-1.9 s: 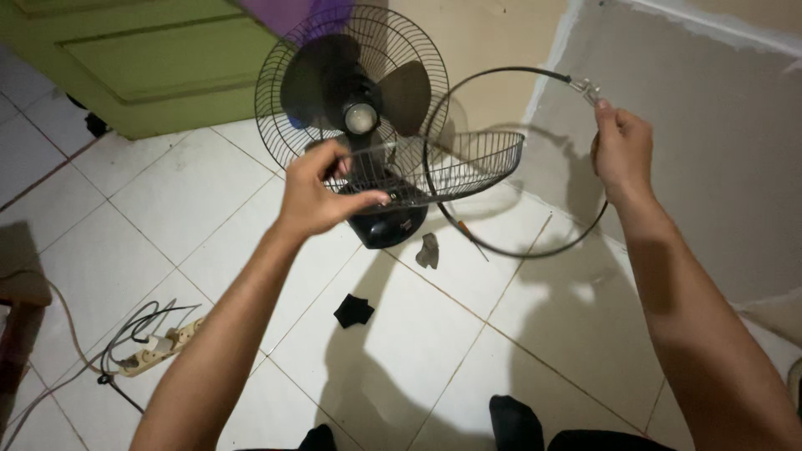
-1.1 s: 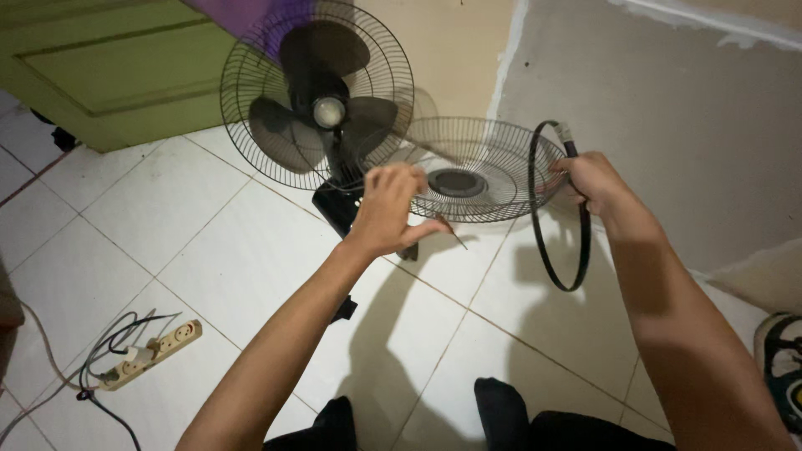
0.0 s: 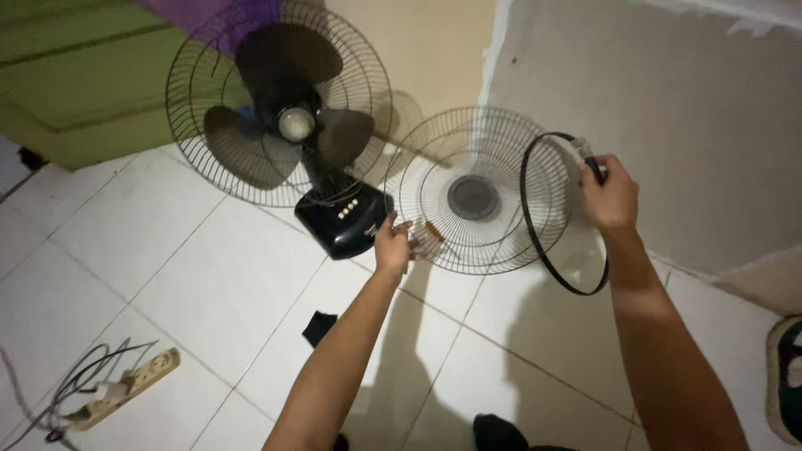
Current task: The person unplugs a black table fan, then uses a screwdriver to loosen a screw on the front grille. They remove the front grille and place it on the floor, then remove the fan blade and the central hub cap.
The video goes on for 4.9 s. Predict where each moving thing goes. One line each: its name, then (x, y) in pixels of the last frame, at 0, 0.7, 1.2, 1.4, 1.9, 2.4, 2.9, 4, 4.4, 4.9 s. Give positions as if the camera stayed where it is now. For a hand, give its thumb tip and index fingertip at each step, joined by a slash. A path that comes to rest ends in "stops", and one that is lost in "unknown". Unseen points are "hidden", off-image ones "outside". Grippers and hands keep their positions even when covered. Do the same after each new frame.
round wire front grille: (474, 192) (472, 194) (471, 182) (473, 184) (469, 204) (485, 238) (480, 245) (508, 242) (518, 249) (484, 250)
black grille rim ring: (566, 213) (601, 91) (504, 149) (509, 165) (482, 195) (498, 231) (491, 238) (520, 236) (526, 243) (494, 246)
small clear spray bottle: hidden (582, 255) hidden hidden hidden hidden hidden (597, 224) (543, 208) (463, 194)
left hand: (404, 224)/(395, 210) (405, 227)/(392, 209) (401, 220)/(393, 204) (400, 221)/(394, 204) (396, 234)/(386, 216) (422, 265)/(414, 249) (421, 276)/(421, 266) (445, 276)/(443, 265) (470, 289)/(469, 280) (424, 272)/(413, 258)
right hand: (583, 165)/(591, 166) (676, 123)/(675, 110) (616, 147)/(596, 146) (608, 163)/(589, 160) (541, 221)/(559, 198) (553, 258)/(577, 236) (550, 260)/(562, 254) (620, 218)/(624, 212) (565, 197)/(567, 189) (477, 183)/(479, 177)

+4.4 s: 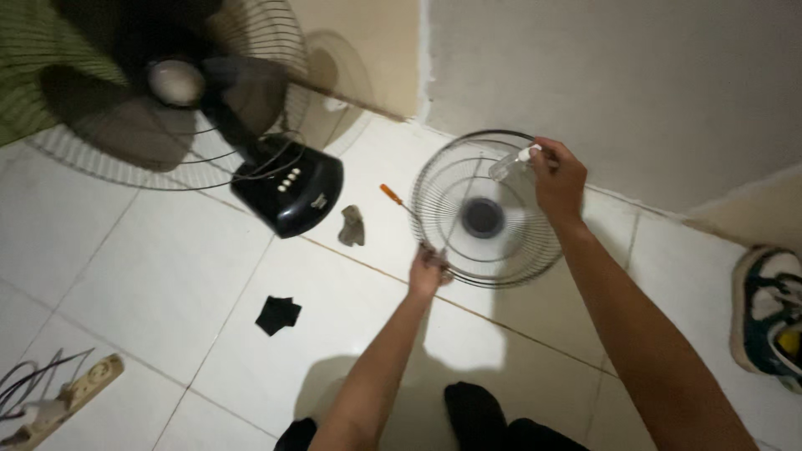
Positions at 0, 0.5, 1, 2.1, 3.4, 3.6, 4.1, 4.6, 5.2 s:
round wire front grille: (484, 214) (453, 214) stops
black grille rim ring: (493, 207) (465, 208) stops
small clear spray bottle: (511, 164) (424, 155) (413, 179) (399, 177) stops
black table fan: (203, 108) (203, 108) (231, 120) (236, 114) (241, 127) (230, 131) (241, 131) stops
round translucent hub cap: (177, 83) (177, 83) (177, 83) (177, 83) (177, 83) (177, 83) (199, 104) (198, 102) (192, 99)
left hand: (441, 256)/(439, 247) (390, 243)/(377, 229) (321, 222)/(307, 215) (95, 157)/(93, 155) (131, 157)/(107, 157) (123, 120)/(104, 108) (158, 133)/(98, 81) (154, 125)/(154, 118) (157, 121)/(153, 111)
right hand: (534, 149)/(537, 140) (438, 141)/(440, 133) (417, 172)/(417, 163) (348, 65)/(360, 50) (321, 76)/(351, 56) (259, 103)/(277, 73) (230, 125)/(251, 92) (228, 123)/(249, 96) (235, 128)/(236, 103)

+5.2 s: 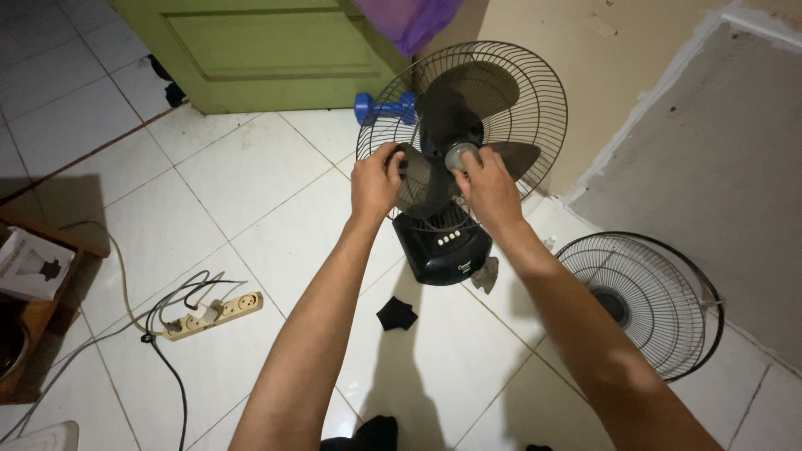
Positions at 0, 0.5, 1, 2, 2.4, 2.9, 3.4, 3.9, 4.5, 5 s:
right hand: (453, 174)/(464, 157) (452, 164)/(469, 158) (450, 172)/(469, 160) (453, 169)/(483, 158) (457, 179)/(465, 151) (448, 169)/(478, 166) (464, 179)/(461, 152) (453, 180)/(480, 167) (451, 172)/(478, 166) (453, 176)/(467, 150)

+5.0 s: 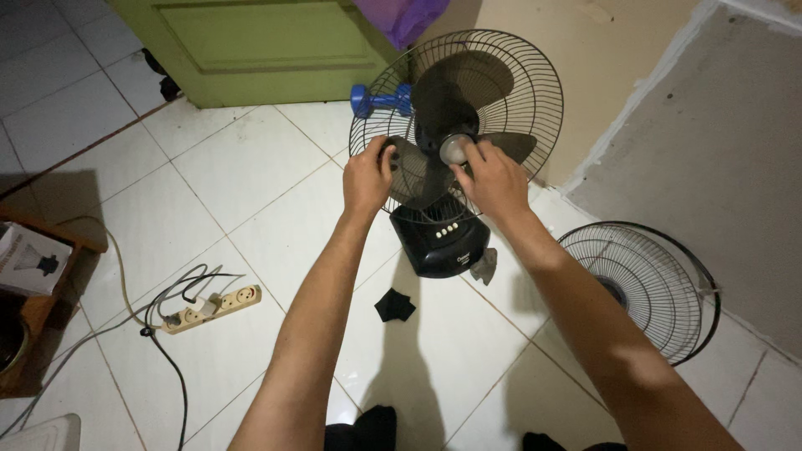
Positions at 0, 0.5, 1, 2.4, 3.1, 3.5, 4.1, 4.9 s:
right hand: (451, 170)/(465, 144) (450, 178)/(475, 151) (461, 170)/(474, 136) (452, 164)/(475, 145) (449, 169)/(481, 145) (447, 168)/(475, 151) (449, 162)/(474, 148) (449, 166)/(481, 163)

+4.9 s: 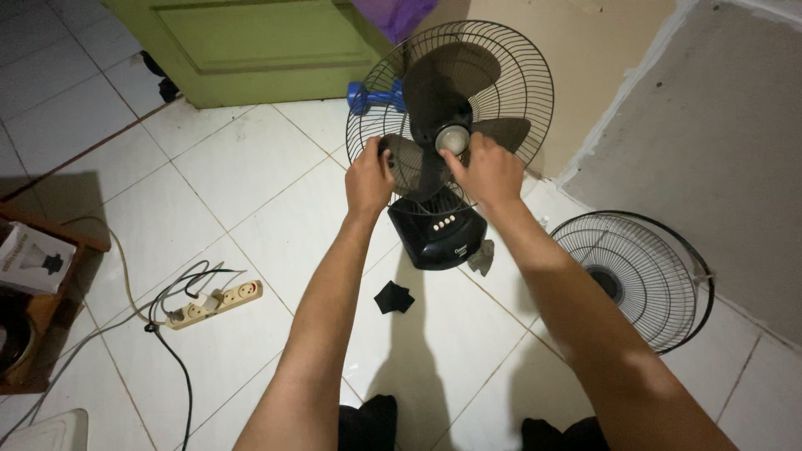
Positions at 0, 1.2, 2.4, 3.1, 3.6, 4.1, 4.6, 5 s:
right hand: (445, 159)/(476, 155) (444, 151)/(468, 145) (442, 157)/(474, 154) (443, 167)/(478, 162) (448, 163)/(456, 145) (455, 165)/(455, 139) (442, 164)/(474, 146) (455, 164)/(459, 145)

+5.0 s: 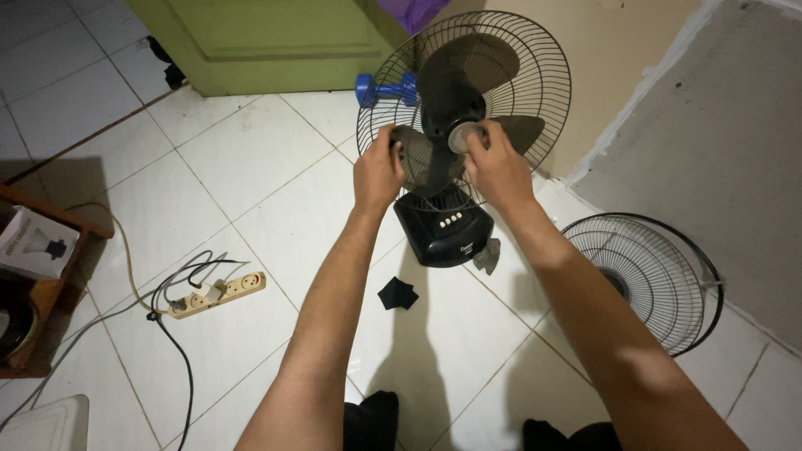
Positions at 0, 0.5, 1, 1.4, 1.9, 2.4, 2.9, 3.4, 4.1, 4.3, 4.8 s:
round translucent hub cap: (465, 138) (464, 139) (462, 139) (462, 138) (463, 140) (466, 146) (468, 145) (533, 155) (608, 226) (624, 226) (650, 190)
left hand: (397, 144)/(394, 125) (394, 161)/(415, 123) (393, 162)/(411, 126) (395, 164)/(411, 126) (400, 158)/(410, 127) (399, 157)/(410, 126) (398, 158)/(408, 126) (414, 157)/(401, 119) (436, 137)/(400, 115) (440, 135)/(381, 107) (443, 129)/(410, 86)
right hand: (466, 156)/(471, 137) (465, 162)/(459, 140) (455, 164)/(470, 128) (460, 156)/(464, 137) (462, 162)/(464, 133) (454, 159)/(485, 139) (457, 156)/(483, 140) (517, 165)/(541, 151) (594, 232)/(614, 215) (610, 229)/(629, 213) (639, 205)/(672, 176)

